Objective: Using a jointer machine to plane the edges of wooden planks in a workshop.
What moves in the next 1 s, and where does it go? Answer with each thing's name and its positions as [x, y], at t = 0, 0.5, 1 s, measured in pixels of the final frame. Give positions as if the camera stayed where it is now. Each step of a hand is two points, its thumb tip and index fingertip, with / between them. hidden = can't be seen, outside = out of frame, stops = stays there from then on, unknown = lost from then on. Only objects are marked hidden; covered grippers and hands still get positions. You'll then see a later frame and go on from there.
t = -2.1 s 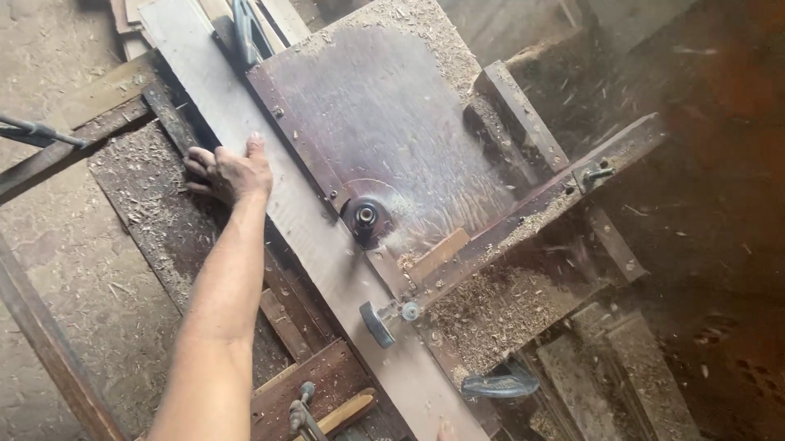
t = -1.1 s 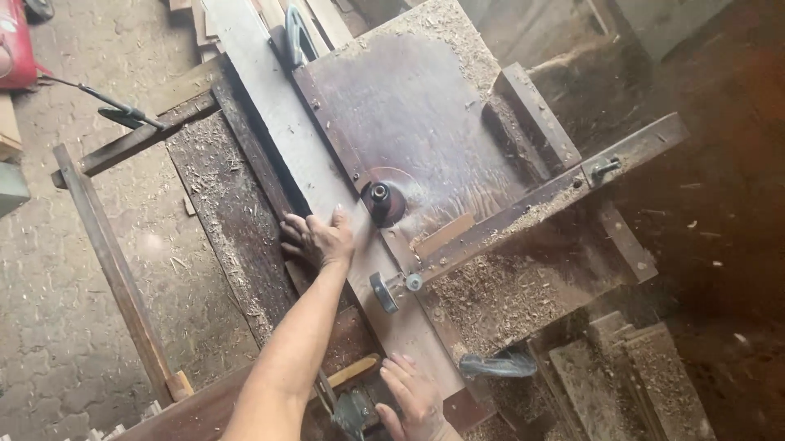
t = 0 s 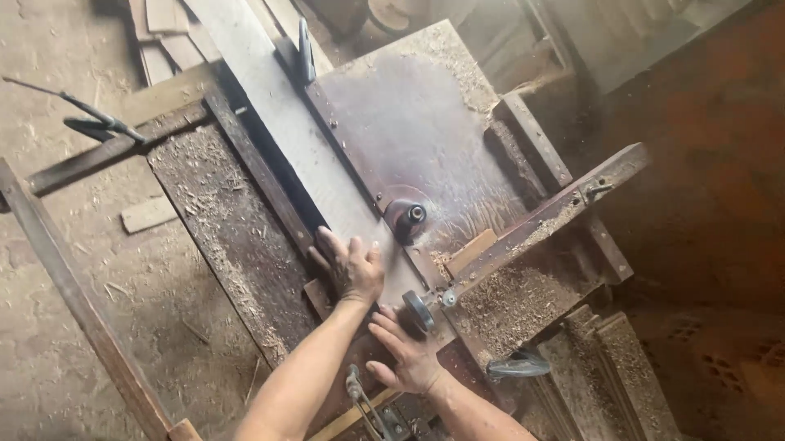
pale wooden plank: [307, 153] [305, 139] [301, 128]
left hand: [377, 242]/[359, 241] [366, 222]/[350, 219] [350, 194]/[337, 199]
right hand: [373, 360]/[374, 325] [354, 333]/[353, 293] [337, 309]/[336, 260]

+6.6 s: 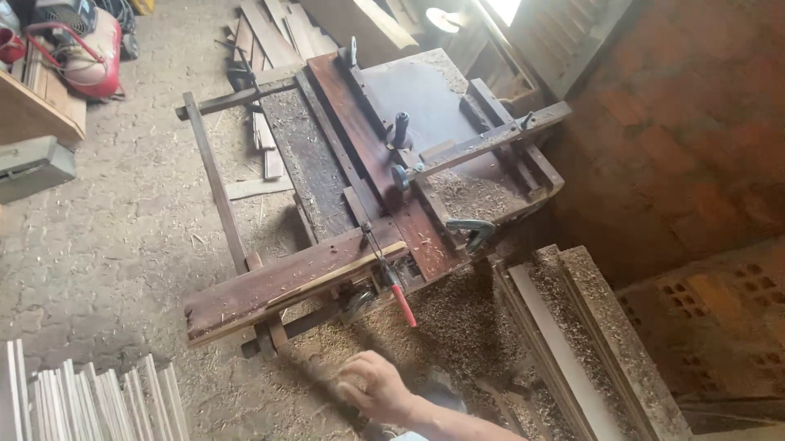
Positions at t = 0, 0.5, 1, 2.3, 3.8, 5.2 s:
pale wooden plank with rough edge: hidden hidden [254, 305] [307, 251] [278, 171] [283, 145]
reddish wooden sliding carriage with yellow fence: [294, 279] [294, 279] [294, 279] [294, 279] [299, 224] [298, 201]
red-handled toggle clamp: [386, 272] [386, 272] [390, 256] [384, 253] [353, 189] [346, 167]
right hand: [340, 383]/[344, 370] [403, 208]/[401, 200] [414, 289]/[417, 284] [385, 275]/[395, 267] [347, 151]/[352, 138] [340, 130]/[346, 120]

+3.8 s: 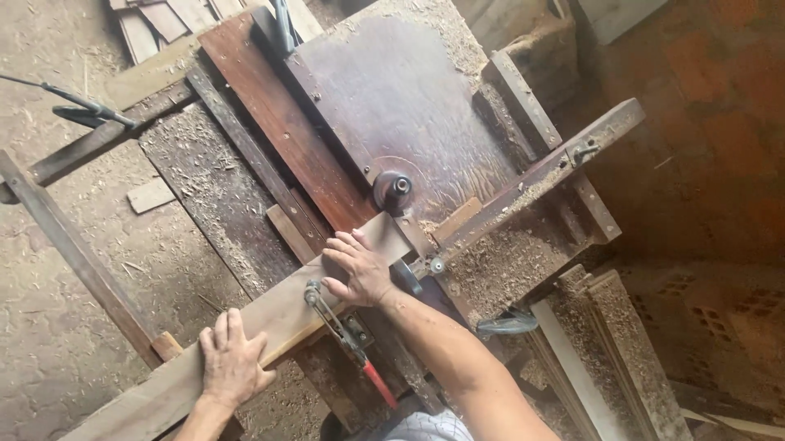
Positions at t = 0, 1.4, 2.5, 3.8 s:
pale wooden plank with rough edge: [227, 355] [218, 306] [186, 305] [81, 287]
reddish wooden sliding carriage with yellow fence: [276, 355] [263, 319] [245, 311] [188, 260]
red-handled toggle clamp: [348, 338] [329, 306] [316, 294] [259, 242]
left hand: [272, 375]/[260, 343] [256, 344]/[244, 308] [241, 331]/[230, 294] [187, 263]/[152, 227]
right hand: [325, 282]/[326, 250] [305, 251]/[308, 222] [291, 235]/[294, 208] [270, 256]/[270, 271]

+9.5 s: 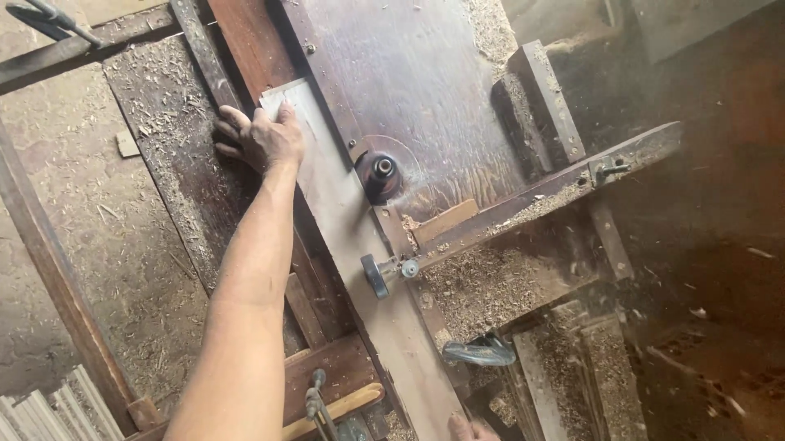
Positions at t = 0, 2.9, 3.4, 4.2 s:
pale wooden plank with rough edge: [364, 288] [322, 186] [325, 182] [301, 146]
left hand: [285, 104]/[267, 111] [272, 88]/[255, 100] [309, 186]/[292, 198] [298, 159]/[289, 165]
right hand: [458, 413]/[463, 432] [398, 389]/[398, 386] [380, 369]/[382, 363] [342, 353]/[335, 328]

